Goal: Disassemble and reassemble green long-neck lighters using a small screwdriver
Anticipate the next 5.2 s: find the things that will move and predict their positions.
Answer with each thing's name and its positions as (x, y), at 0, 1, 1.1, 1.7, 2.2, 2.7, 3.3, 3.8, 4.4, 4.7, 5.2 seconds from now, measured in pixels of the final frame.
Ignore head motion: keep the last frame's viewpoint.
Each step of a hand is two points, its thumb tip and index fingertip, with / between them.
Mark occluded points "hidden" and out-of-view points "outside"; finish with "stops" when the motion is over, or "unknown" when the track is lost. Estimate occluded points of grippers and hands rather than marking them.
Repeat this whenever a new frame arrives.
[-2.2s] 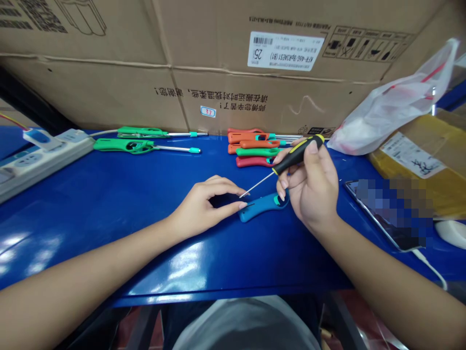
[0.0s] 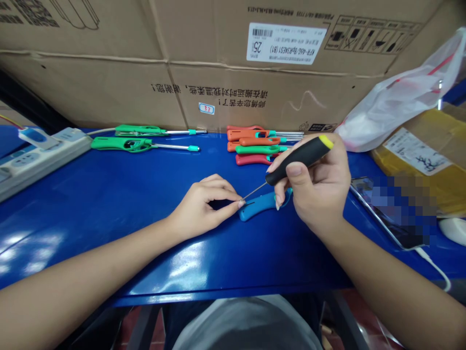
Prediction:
black and yellow screwdriver: (288, 167) (273, 180) (272, 180) (270, 177) (251, 172) (253, 175) (262, 172) stops
blue long-neck lighter: (268, 201) (261, 205) (261, 205) (260, 205) (259, 205) (266, 203) (268, 202) (268, 201) (266, 203) stops
left hand: (244, 204)/(248, 205) (248, 224)/(251, 203) stops
right hand: (290, 158)/(303, 153) (267, 186)/(281, 167) (266, 187)/(279, 167) (258, 181)/(270, 168) (254, 185)/(226, 149) (258, 170)/(234, 140) (261, 167)/(248, 143) (274, 165)/(245, 139) (250, 184)/(238, 154) (260, 181)/(233, 144) (249, 184)/(243, 158)

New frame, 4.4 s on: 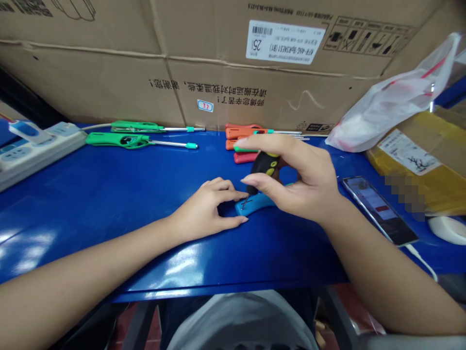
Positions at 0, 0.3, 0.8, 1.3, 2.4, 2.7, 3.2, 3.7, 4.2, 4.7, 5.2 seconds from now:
black and yellow screwdriver: (261, 169) (258, 171) (260, 171) (265, 172) (259, 169) (259, 171) (253, 174) (254, 171) (260, 171) stops
right hand: (249, 180)/(238, 150) (259, 177)/(232, 139) (247, 180)/(242, 154) (250, 181)/(245, 157) (264, 172)/(242, 140) (258, 178)/(242, 145) (266, 177)/(232, 151) (253, 179)/(235, 149) (245, 181)/(243, 153) (246, 184)/(234, 154) (260, 176)/(236, 146)

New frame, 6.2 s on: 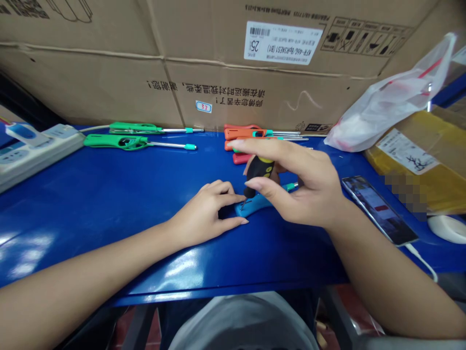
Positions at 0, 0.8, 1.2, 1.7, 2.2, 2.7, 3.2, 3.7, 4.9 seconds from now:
black and yellow screwdriver: (256, 172) (255, 176) (255, 175) (260, 182) (262, 177) (257, 175) (254, 172) (252, 172) (291, 157)
blue long-neck lighter: (261, 202) (258, 203) (258, 203) (253, 208) (255, 206) (259, 204) stops
left hand: (247, 221)/(249, 202) (246, 220)/(248, 203) (247, 220)/(248, 203) (247, 219)/(247, 203) (247, 220)/(247, 203) (247, 219)/(249, 203) (247, 218)/(248, 204) (248, 218)/(248, 202) (231, 216)/(234, 193)
right hand: (251, 179)/(234, 150) (252, 183)/(230, 158) (253, 183)/(231, 157) (249, 191)/(234, 172) (246, 187)/(238, 164) (253, 179)/(232, 154) (253, 180)/(236, 157) (256, 175)/(234, 158) (299, 145)/(300, 140)

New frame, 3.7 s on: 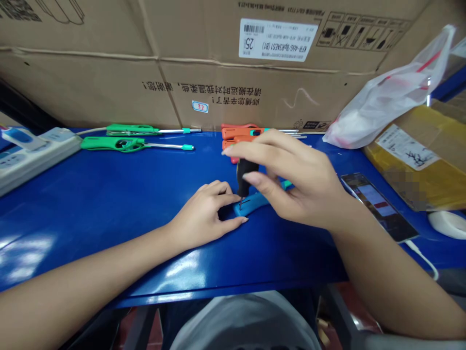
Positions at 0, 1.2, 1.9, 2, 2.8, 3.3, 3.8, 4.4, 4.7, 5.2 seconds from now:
black and yellow screwdriver: (246, 172) (287, 155) (276, 178) (275, 178) (267, 171) (266, 164) stops
blue long-neck lighter: (258, 200) (256, 202) (240, 189) (233, 184) (259, 128) (257, 132) stops
green lighter body shell: (114, 146) (114, 146) (114, 146) (114, 146) (114, 146) (114, 146) (102, 139) (168, 165) (195, 179) (225, 203)
green lighter cover shell: (114, 143) (114, 143) (114, 143) (114, 143) (114, 143) (114, 143) (102, 137) (167, 162) (195, 176) (227, 196)
metal lighter neck with wires: (167, 147) (167, 147) (167, 147) (167, 147) (167, 147) (167, 147) (171, 145) (239, 190) (244, 200) (275, 197)
left hand: (246, 218)/(246, 202) (229, 216)/(232, 193) (212, 192)/(221, 182) (205, 187)/(214, 176) (241, 129)/(240, 124) (234, 128)/(238, 120) (170, 149)/(171, 145) (230, 193)/(238, 176) (201, 191)/(202, 169) (216, 217)/(222, 196)
right hand: (250, 175)/(227, 158) (295, 143)/(296, 138) (283, 182)/(276, 178) (286, 182)/(278, 177) (279, 173)/(272, 169) (274, 169)/(269, 162) (274, 168)/(270, 161) (272, 171)/(263, 163) (259, 194)/(262, 193) (261, 207)/(257, 189)

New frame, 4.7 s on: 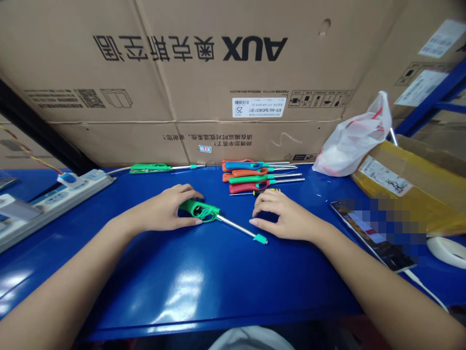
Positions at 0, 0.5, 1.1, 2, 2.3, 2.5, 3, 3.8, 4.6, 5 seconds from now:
green lighter body shell: (198, 210) (221, 230) (232, 253) stops
green lighter cover shell: (198, 207) (223, 225) (228, 217) (231, 234) (231, 234) (231, 234) (231, 234) (231, 234) (234, 237) (233, 231)
metal lighter neck with wires: (240, 228) (267, 225) (266, 232) (263, 225) (262, 219) (261, 220) (260, 218) (261, 220) (262, 220) (261, 209)
clear lighter fuel tank: hidden hidden (216, 238) (218, 234) (218, 223) (219, 223) (222, 224) (217, 217) (219, 213) (219, 213)
turquoise lighter trigger: hidden (239, 227) (248, 237) (249, 235) (248, 229) (249, 231) (248, 233) (246, 237) (265, 205) (265, 205)
left hand: (203, 220)/(205, 200) (214, 245)/(221, 225) (220, 211)/(224, 211) (227, 235)/(232, 229) (226, 226)/(229, 226) (228, 228)/(232, 226) (231, 228)/(237, 224) (226, 220)/(230, 217) (224, 230)/(224, 233) (222, 225)/(221, 228)
right hand: (252, 223)/(256, 222) (256, 235)/(252, 217) (256, 215)/(255, 221) (254, 224)/(253, 228) (255, 222)/(250, 219) (250, 231)/(246, 224) (245, 226)/(240, 220) (250, 226)/(244, 222) (261, 210)/(259, 207) (258, 208)/(260, 210)

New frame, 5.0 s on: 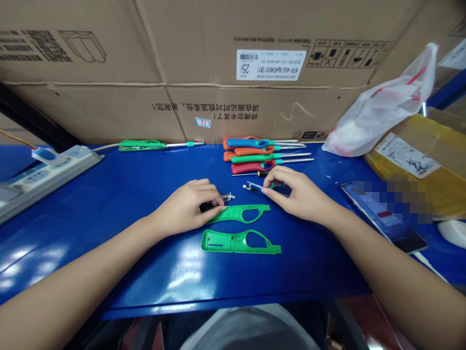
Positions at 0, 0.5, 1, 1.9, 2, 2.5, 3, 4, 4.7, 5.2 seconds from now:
green lighter body shell: (240, 242) (240, 242) (233, 228) (234, 225) (234, 225) (233, 225) (233, 224) (234, 223) (240, 219) (243, 218)
green lighter cover shell: (237, 213) (239, 203) stops
metal lighter neck with wires: (267, 191) (276, 215) (276, 222) (281, 216) (282, 218) (277, 221) (280, 218) (278, 218) stops
left hand: (225, 207)/(223, 210) (229, 256)/(228, 233) (230, 239)/(225, 225) (226, 237)/(223, 224) (226, 236)/(224, 224) (226, 237)/(222, 225) (227, 236)/(221, 226) (227, 234)/(223, 222) (238, 227)/(239, 230) (239, 223)/(240, 226)
right hand: (264, 189)/(266, 192) (266, 216)/(266, 218) (263, 228)/(263, 225) (270, 226)/(273, 221) (270, 230)/(271, 224) (270, 226)/(264, 220) (272, 224)/(265, 228) (264, 226)/(271, 227) (272, 223)/(264, 221) (268, 233)/(255, 229)

